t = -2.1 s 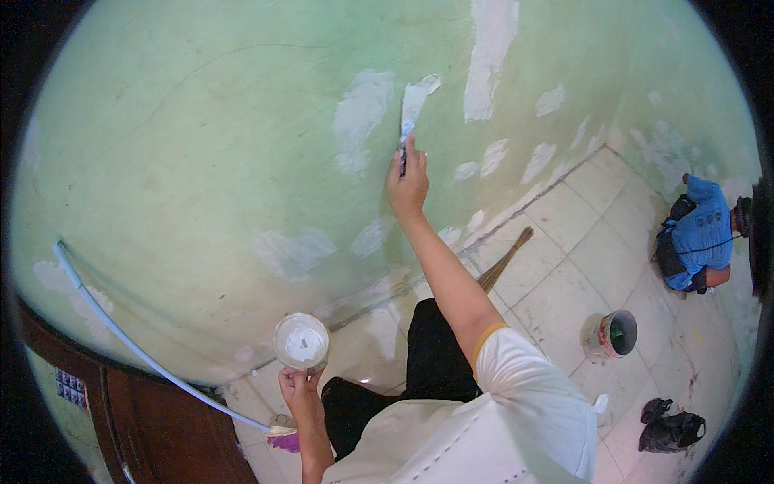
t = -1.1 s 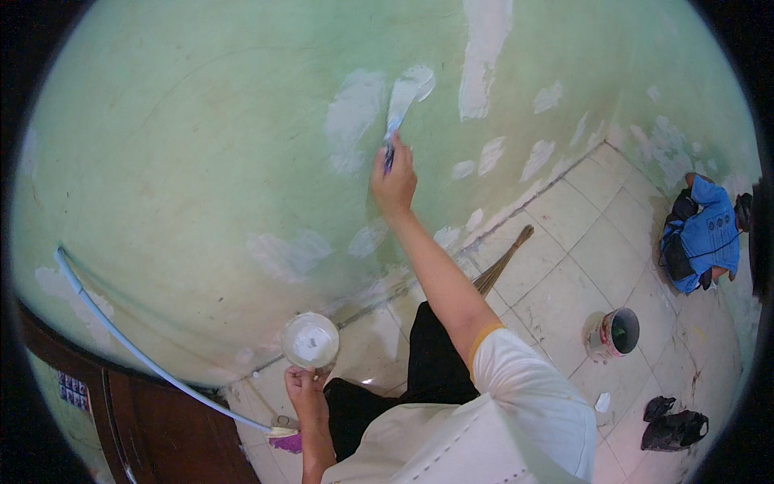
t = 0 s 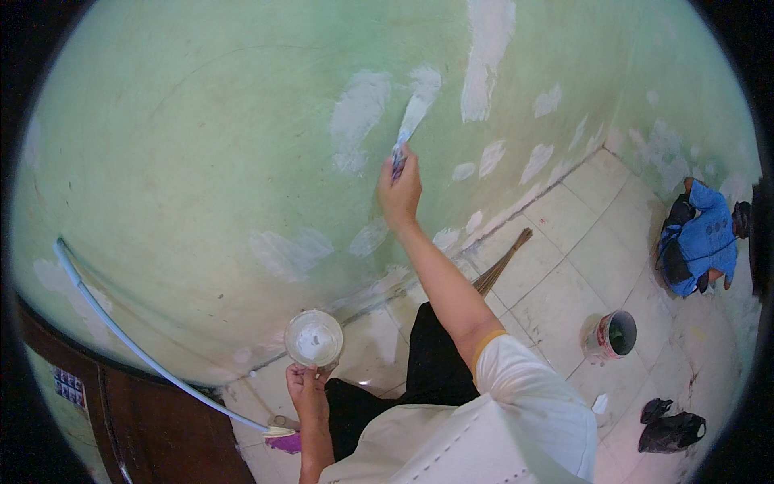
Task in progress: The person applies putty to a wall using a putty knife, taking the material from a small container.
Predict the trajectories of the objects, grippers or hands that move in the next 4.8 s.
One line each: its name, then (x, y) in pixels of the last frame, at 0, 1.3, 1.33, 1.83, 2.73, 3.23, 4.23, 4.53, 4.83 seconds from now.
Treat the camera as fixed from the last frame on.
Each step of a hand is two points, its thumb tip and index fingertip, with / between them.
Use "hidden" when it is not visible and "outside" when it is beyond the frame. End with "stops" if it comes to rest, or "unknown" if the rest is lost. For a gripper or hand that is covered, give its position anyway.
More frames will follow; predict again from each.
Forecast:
putty knife with dark handle: (405, 136) (421, 110) (419, 106) (422, 104) (411, 126) (408, 141) (396, 97) (421, 97) (396, 126)
right hand: (390, 161)/(403, 148) (403, 131)/(418, 119) (401, 131)/(415, 119) (402, 131)/(417, 119) (396, 151)/(410, 139) (394, 163)/(408, 151) (385, 127)/(397, 112) (405, 127)/(420, 111) (389, 151)/(402, 133)

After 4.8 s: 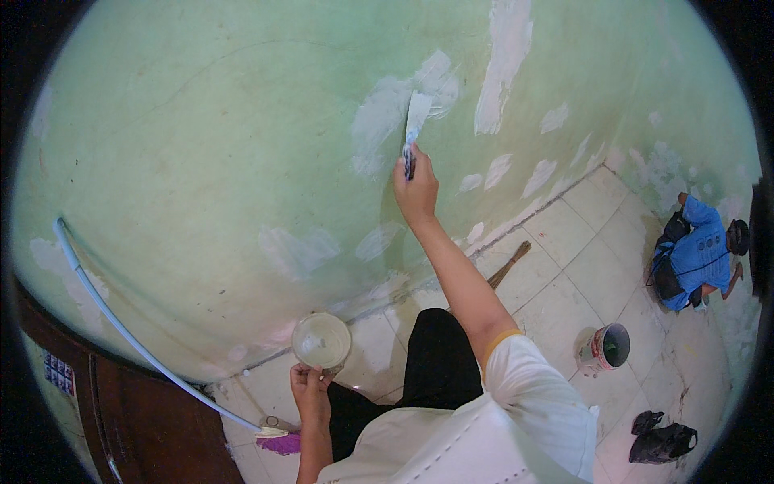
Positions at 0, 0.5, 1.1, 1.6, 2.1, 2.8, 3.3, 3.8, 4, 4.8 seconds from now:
putty knife with dark handle: (412, 133) (399, 144) (396, 160) (409, 157) (403, 165) (406, 163) (402, 144) (434, 93) (404, 149) (460, 111)
right hand: (405, 156)/(418, 140) (394, 168)/(404, 153) (389, 183)/(402, 169) (396, 179)/(410, 169) (393, 186)/(406, 174) (400, 185)/(411, 169) (399, 169)/(407, 153) (421, 120)/(435, 108) (399, 169)/(411, 155) (448, 137)/(460, 124)

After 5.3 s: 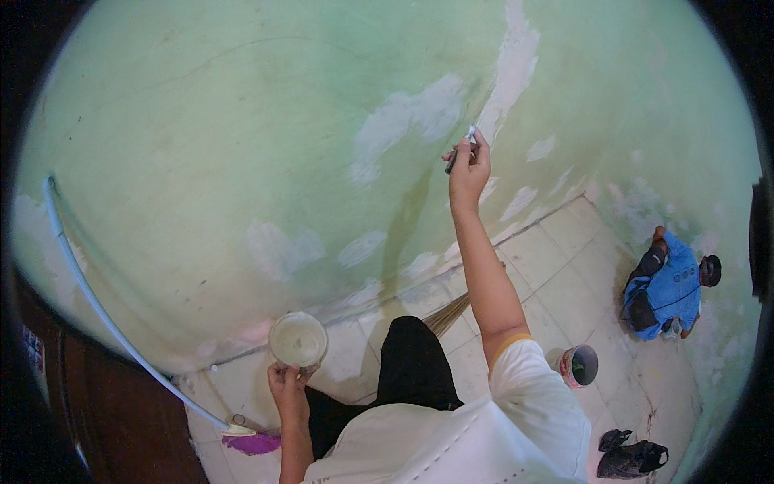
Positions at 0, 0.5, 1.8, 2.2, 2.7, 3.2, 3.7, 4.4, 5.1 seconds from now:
putty knife with dark handle: (472, 133) (476, 195) (521, 65) (491, 54) (503, 19) (553, 67) (503, 47) (511, 43) (508, 36)
small clear plastic putty container: (298, 340) (295, 344) (148, 318) (296, 187) (327, 126) (312, 170) (308, 136) stops
left hand: (294, 366)/(286, 365) (285, 366)/(281, 364) (113, 374)/(105, 368) (241, 245)/(208, 262) (289, 169)/(252, 191) (281, 231)/(249, 248) (275, 197)/(241, 218) (284, 199)/(255, 223) (285, 196)/(254, 220)
right hand: (464, 141)/(470, 131) (474, 211)/(476, 205) (530, 62)/(532, 61) (499, 53)/(498, 45) (510, 19)/(507, 12) (547, 51)/(546, 64) (503, 35)/(500, 39) (510, 31)/(513, 37) (508, 22)/(505, 30)

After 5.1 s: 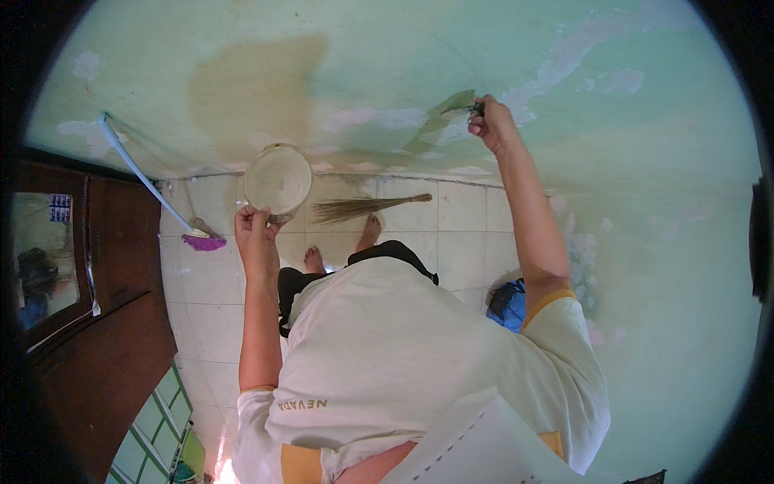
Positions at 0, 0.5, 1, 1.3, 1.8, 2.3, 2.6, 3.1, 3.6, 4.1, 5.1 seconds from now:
putty knife with dark handle: (469, 109) (466, 113) (469, 110) (488, 114) (403, 157) (407, 261) (419, 289) (402, 293) (335, 200) (312, 170) (328, 190)
small clear plastic putty container: (278, 180) (276, 180) (273, 181) (272, 186) (271, 204) (307, 226) (334, 249) (337, 255) (279, 197) (270, 159) (276, 168)
left hand: (264, 209)/(256, 209) (264, 208)/(255, 208) (261, 207)/(252, 208) (260, 213)/(251, 214) (256, 232)/(246, 226) (295, 256)/(277, 244) (314, 272)/(295, 258) (314, 259)/(314, 219) (259, 190)/(279, 155) (255, 155)/(266, 121) (249, 179)/(255, 138)
right hand: (483, 98)/(474, 102) (480, 101)/(471, 105) (482, 101)/(471, 105) (504, 105)/(491, 107) (442, 183)/(431, 169) (440, 294)/(439, 272) (446, 316)/(449, 297) (437, 318)/(435, 300) (367, 239)/(356, 208) (346, 210)/(341, 180) (346, 237)/(348, 203)

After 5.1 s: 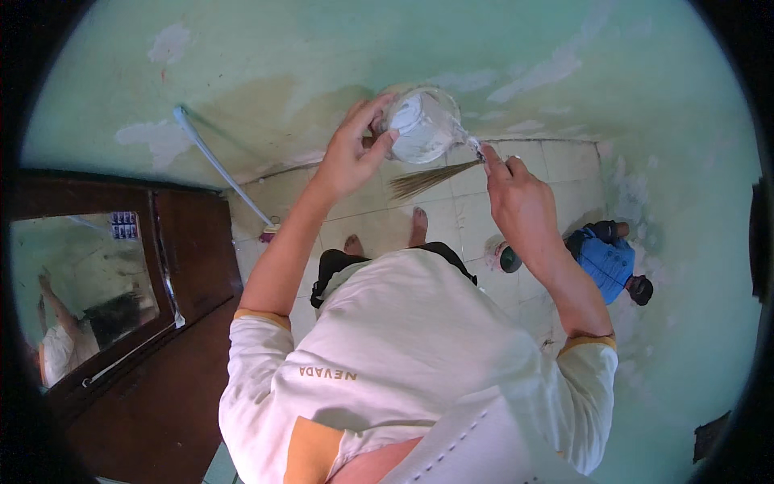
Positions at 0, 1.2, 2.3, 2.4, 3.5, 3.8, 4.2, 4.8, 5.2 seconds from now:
putty knife with dark handle: (469, 140) (433, 132) (498, 125) (507, 119) (507, 80) (497, 58) (504, 78) (501, 78) (470, 55)
small clear plastic putty container: (421, 125) (417, 120) (388, 112) (384, 112) (361, 131) (363, 133) (367, 136) (364, 146) (363, 149)
left hand: (395, 136)/(393, 100) (396, 145)/(381, 109) (362, 125)/(353, 107) (357, 125)/(347, 108) (341, 145)/(329, 132) (342, 146)/(328, 133) (347, 149)/(332, 135) (344, 160)/(330, 147) (343, 163)/(330, 148)
right hand: (492, 178)/(489, 149) (451, 144)/(450, 137) (515, 153)/(504, 149) (521, 145)/(512, 143) (500, 78)/(506, 81) (485, 56)/(493, 62) (493, 75)/(508, 80) (480, 79)/(508, 84) (450, 54)/(474, 63)

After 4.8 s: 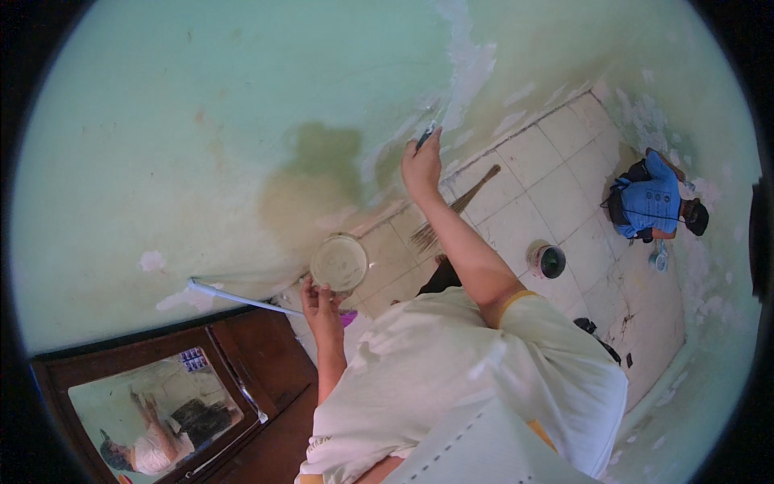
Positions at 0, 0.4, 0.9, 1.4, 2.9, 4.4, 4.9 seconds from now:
putty knife with dark handle: (431, 128) (390, 125) (425, 125) (449, 140) (414, 119) (461, 120) (458, 119)
small clear plastic putty container: (339, 264) (337, 269) (333, 275) (330, 272) (333, 279) (338, 265) (345, 264)
left hand: (325, 286)/(313, 276) (323, 291)/(311, 280) (319, 297)/(307, 287) (318, 295)/(306, 284) (321, 301)/(308, 291) (324, 288)/(312, 278) (333, 289)/(320, 278)
right hand: (410, 143)/(441, 128) (370, 138)/(400, 127) (408, 135)/(433, 126) (450, 161)/(442, 159) (407, 119)/(401, 128) (453, 127)/(447, 138) (452, 129)/(447, 140)

